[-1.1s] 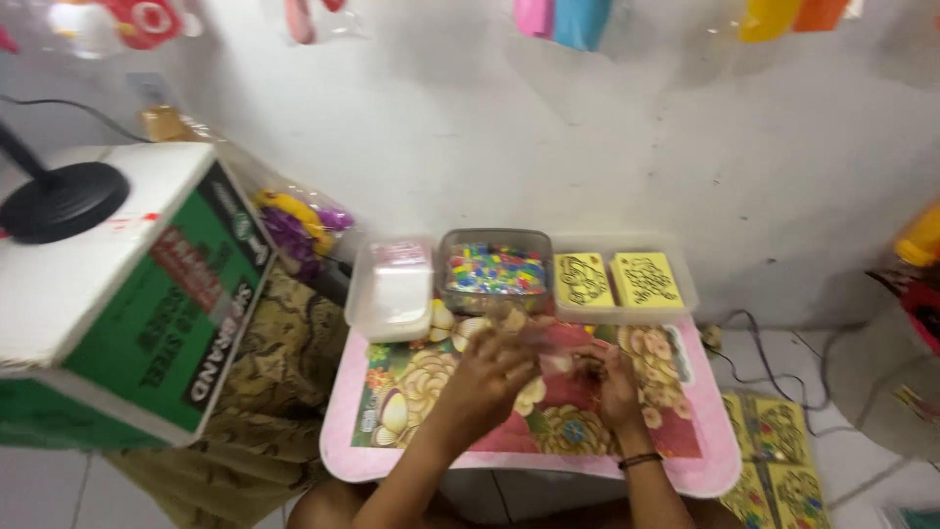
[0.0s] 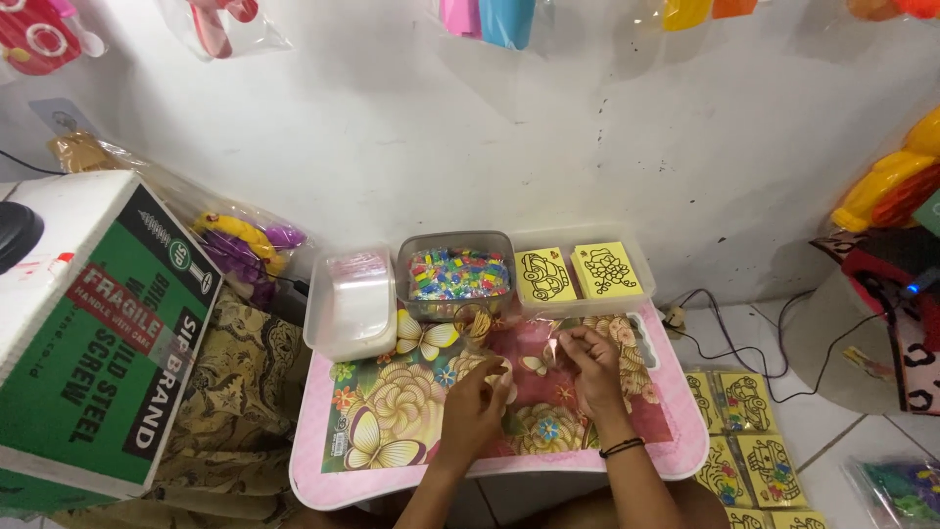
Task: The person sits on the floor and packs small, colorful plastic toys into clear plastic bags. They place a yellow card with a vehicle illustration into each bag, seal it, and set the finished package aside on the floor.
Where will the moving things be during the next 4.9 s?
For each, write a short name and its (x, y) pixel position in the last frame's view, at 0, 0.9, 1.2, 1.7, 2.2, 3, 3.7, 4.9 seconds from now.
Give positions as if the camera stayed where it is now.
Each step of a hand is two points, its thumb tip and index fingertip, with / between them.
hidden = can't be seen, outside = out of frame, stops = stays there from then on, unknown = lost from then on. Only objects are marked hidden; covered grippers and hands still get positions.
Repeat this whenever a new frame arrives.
clear plastic bag: (529, 357) (510, 383) (507, 389) (517, 379) (509, 381) (513, 378) (512, 381) (513, 370)
left hand: (509, 381)/(504, 364) (508, 375)/(504, 393) (503, 388)/(500, 400) (501, 387)/(498, 394) (493, 381)/(491, 386) (492, 382)/(494, 384) (490, 382)/(498, 391) (474, 365)/(486, 398)
right hand: (563, 340)/(558, 337) (534, 360)/(531, 367) (537, 353)/(536, 348) (552, 351)/(549, 360) (547, 349)/(547, 369) (550, 342)/(546, 357) (529, 367)/(521, 382) (569, 337)/(547, 336)

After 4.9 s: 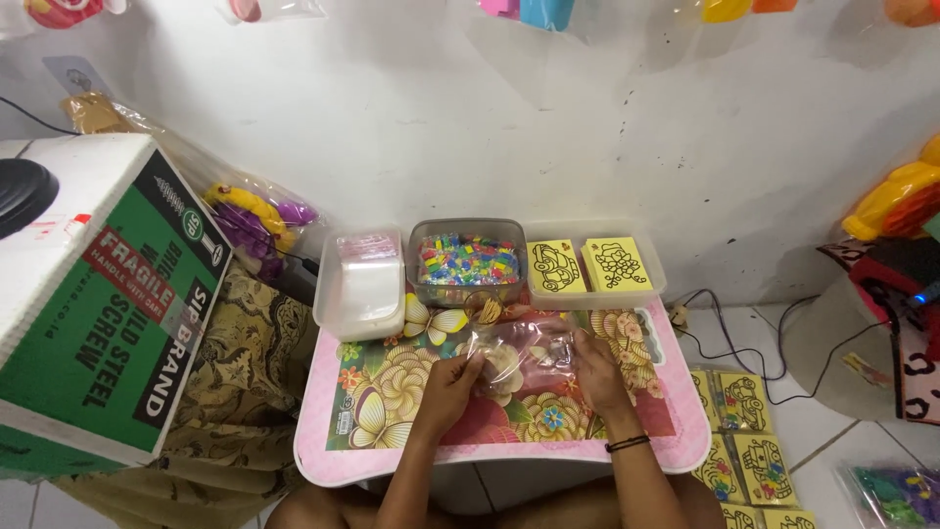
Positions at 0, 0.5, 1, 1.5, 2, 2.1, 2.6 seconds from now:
yellow card with car drawing: (557, 266) (557, 266) (557, 266) (551, 257) (621, 299) (620, 328) (603, 345)
right hand: (578, 330)/(556, 328) (601, 321)/(597, 311) (572, 290)/(588, 290) (566, 280)/(577, 278) (654, 308)/(656, 295) (655, 330)/(657, 314) (633, 345)/(629, 327)

